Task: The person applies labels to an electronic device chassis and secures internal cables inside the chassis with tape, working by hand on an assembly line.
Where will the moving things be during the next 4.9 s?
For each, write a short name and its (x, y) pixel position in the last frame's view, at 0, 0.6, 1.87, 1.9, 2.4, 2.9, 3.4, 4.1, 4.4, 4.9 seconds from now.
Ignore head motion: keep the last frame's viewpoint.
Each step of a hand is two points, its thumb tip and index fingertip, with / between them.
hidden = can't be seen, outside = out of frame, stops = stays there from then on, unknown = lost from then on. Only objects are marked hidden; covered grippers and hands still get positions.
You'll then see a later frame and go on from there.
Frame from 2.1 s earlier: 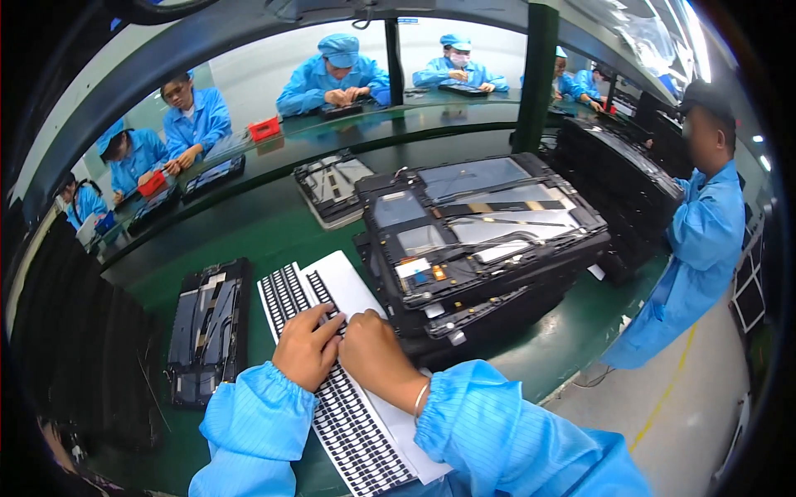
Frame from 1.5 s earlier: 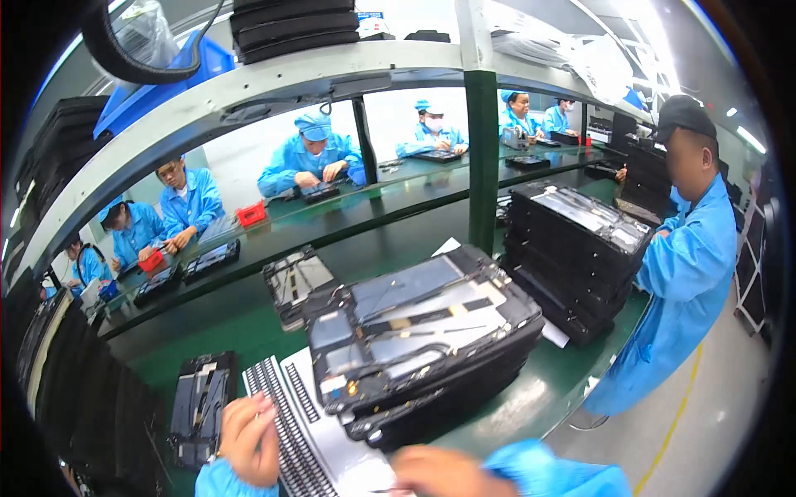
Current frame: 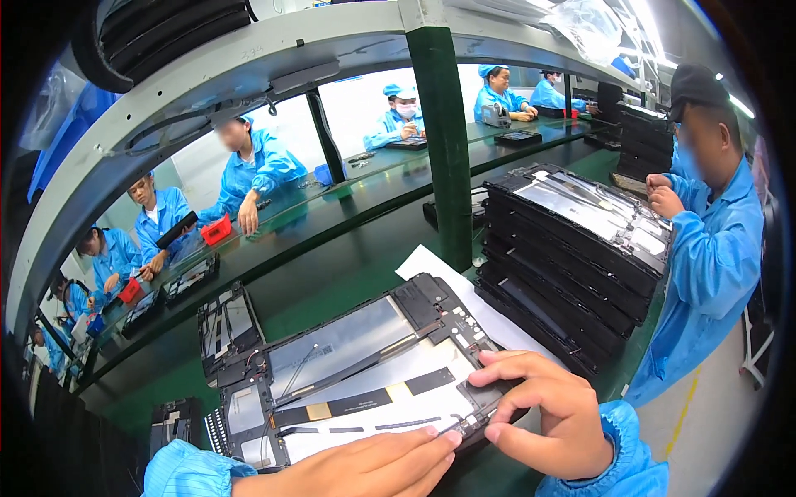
black tablet chassis with foam pad: (354, 379) (354, 379) (91, 440) (94, 442) (165, 464) (156, 463) (165, 459) stops
black tablet chassis with foam pad: (228, 329) (228, 329) (228, 329) (228, 329) (228, 329) (228, 329) (158, 357) (105, 306) (74, 316) (381, 391)
right hand: (485, 434)/(491, 426) (479, 427)/(478, 423) (120, 331)/(154, 304) (108, 336)/(142, 314) (186, 413)/(192, 393) (188, 422)/(183, 391) (198, 360)/(207, 356) (121, 246)/(133, 239) (66, 130)/(79, 124) (548, 281)/(502, 293)

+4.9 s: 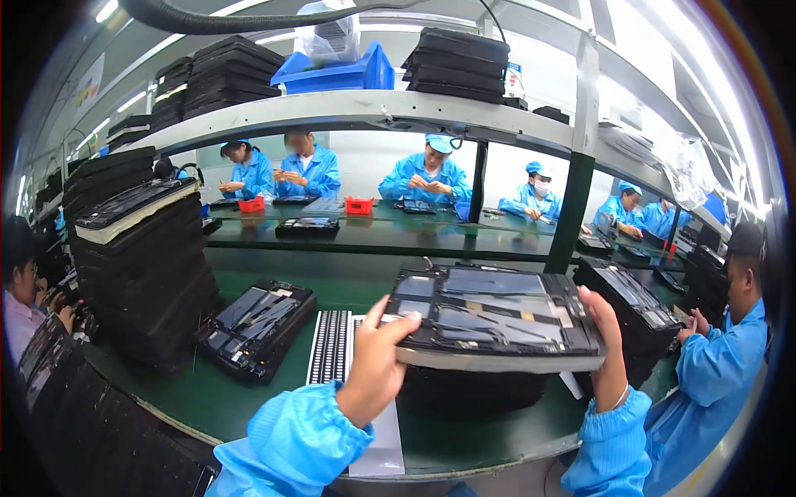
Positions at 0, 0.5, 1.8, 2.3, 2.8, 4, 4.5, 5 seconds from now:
black tablet chassis with foam pad: (491, 317) (474, 313) (478, 323) stops
left hand: (417, 316)/(405, 292) (419, 343)/(395, 313) (345, 374)/(359, 360) (387, 348)/(414, 333) (434, 363)/(450, 349) (450, 376)/(471, 355) (453, 373)/(471, 360) (456, 385)/(473, 370)
right hand: (586, 290)/(565, 293) (567, 296)/(560, 301) (346, 374)/(354, 378) (523, 345)/(526, 343) (491, 354)/(495, 355) (489, 367)/(492, 352) (489, 365)/(491, 351) (486, 374)/(485, 357)

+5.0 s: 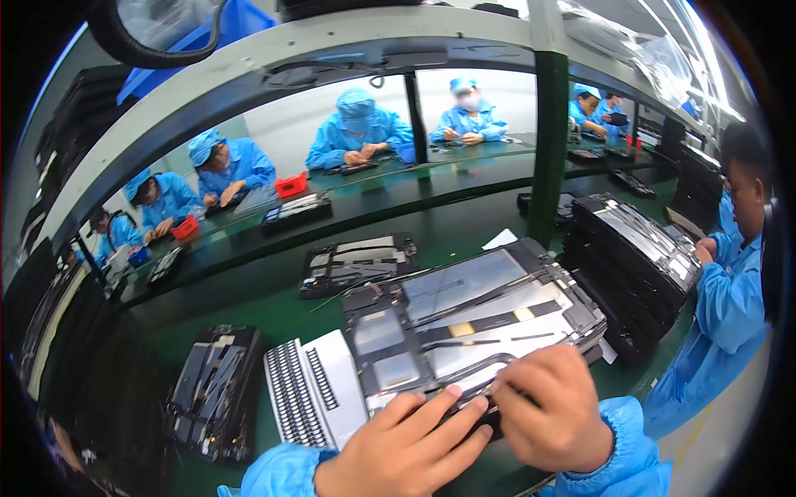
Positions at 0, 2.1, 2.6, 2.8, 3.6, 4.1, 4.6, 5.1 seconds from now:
black tablet chassis with foam pad: (470, 326) (470, 326) (470, 326) (470, 326) (470, 326) (495, 319) (470, 299) (219, 376)
left hand: (469, 454)/(489, 429) (489, 434)/(524, 392) (542, 403)/(572, 367) (539, 406)/(567, 367) (539, 400)/(564, 372) (398, 391)/(376, 307) (419, 394)/(340, 322) (227, 454)/(190, 443)
right hand: (507, 413)/(502, 398) (575, 355)/(576, 352) (577, 359)/(579, 355) (584, 359)/(591, 348) (574, 379)/(578, 363) (611, 325)/(613, 301) (620, 262)/(602, 233) (260, 322)/(263, 305)

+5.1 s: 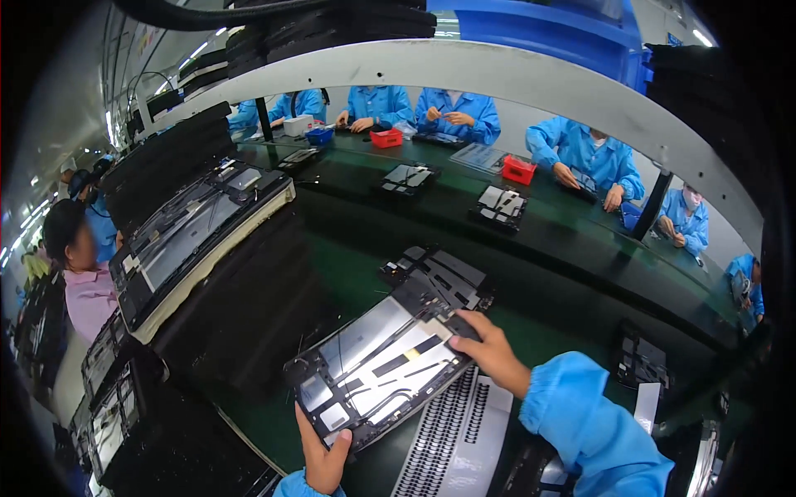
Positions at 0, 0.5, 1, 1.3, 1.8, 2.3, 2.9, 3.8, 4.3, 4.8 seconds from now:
black tablet chassis with foam pad: (379, 367) (362, 362) stops
black tablet chassis with foam pad: (442, 276) (442, 276) (442, 276) (405, 283) (429, 239) (598, 343) (594, 468) stops
left hand: (341, 432)/(301, 396) (361, 432)/(305, 395) (443, 393)/(446, 318) (367, 253)/(343, 242) (386, 234)/(356, 229) (522, 357)/(481, 312) (494, 442)/(504, 410) (451, 419)/(467, 417) outside outside
right hand: (449, 340)/(454, 315) (420, 350)/(428, 316) (470, 291)/(473, 292) (450, 303)/(461, 307) (472, 251)/(475, 260) (699, 379)/(690, 362) outside (454, 437)/(456, 437) outside outside

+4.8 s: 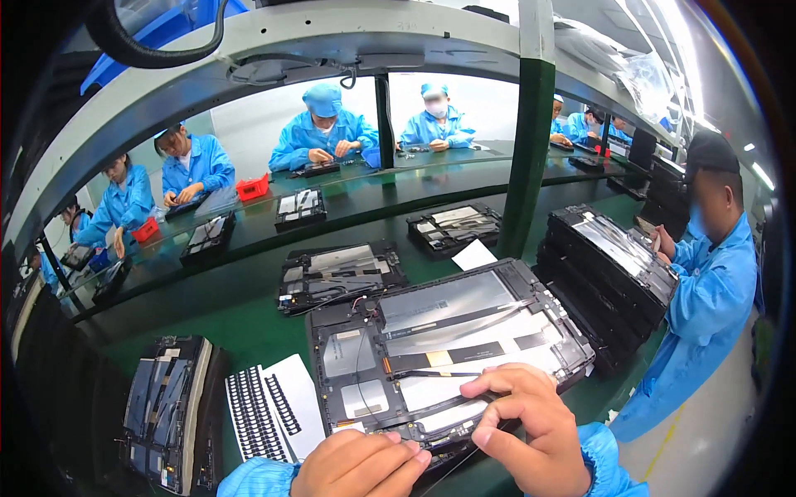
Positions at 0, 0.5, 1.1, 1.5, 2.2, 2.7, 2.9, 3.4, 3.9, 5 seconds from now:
left hand: (404, 470)/(425, 458) (417, 480)/(440, 466) (426, 483)/(454, 451) (435, 485)/(458, 456) (292, 408)/(294, 393) (285, 405)/(288, 391) (285, 406)/(289, 390) (471, 477)/(507, 451) (482, 461)/(514, 431) (525, 440)/(548, 404)
right hand: (484, 431)/(489, 428) (477, 434)/(487, 429) (489, 437)/(495, 424) (492, 434)/(493, 427) (311, 443)/(308, 436) (307, 431)/(308, 428) (290, 451)/(289, 442) (583, 376)/(579, 373) (564, 383)/(561, 381) (568, 388)/(572, 372)

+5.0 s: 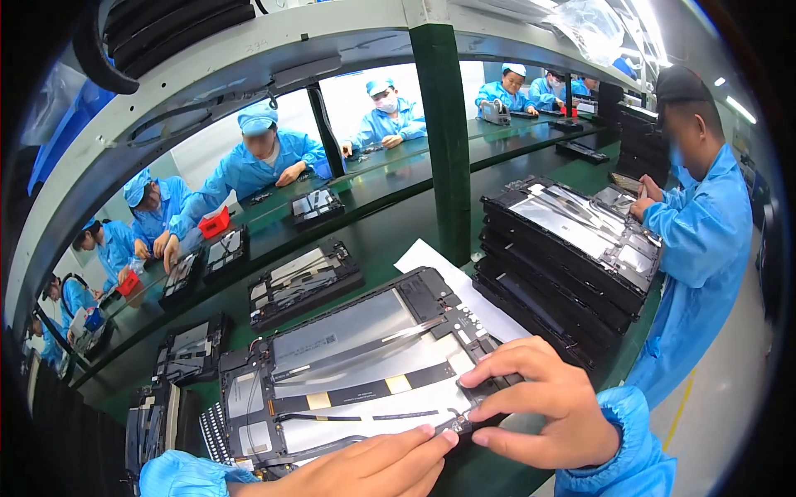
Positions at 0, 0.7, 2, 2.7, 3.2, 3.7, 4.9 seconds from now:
black tablet chassis with foam pad: (358, 379) (358, 379) (157, 440) (173, 441) stops
black tablet chassis with foam pad: (193, 349) (193, 349) (193, 349) (193, 349) (154, 380) (137, 367) (82, 345)
black tablet chassis with foam pad: (305, 283) (305, 283) (305, 283) (254, 310) (292, 335) (254, 334) (224, 63)
left hand: outside/(433, 462) (424, 470)/(451, 441) outside (111, 370)/(105, 356) (157, 391)/(137, 405) (135, 378)/(129, 387) (100, 357)/(99, 369)
right hand: (482, 434)/(481, 418) (487, 434)/(473, 421) (164, 392)/(169, 359) (216, 329)/(216, 316) (299, 323)/(314, 309) (256, 307)/(260, 306) unknown

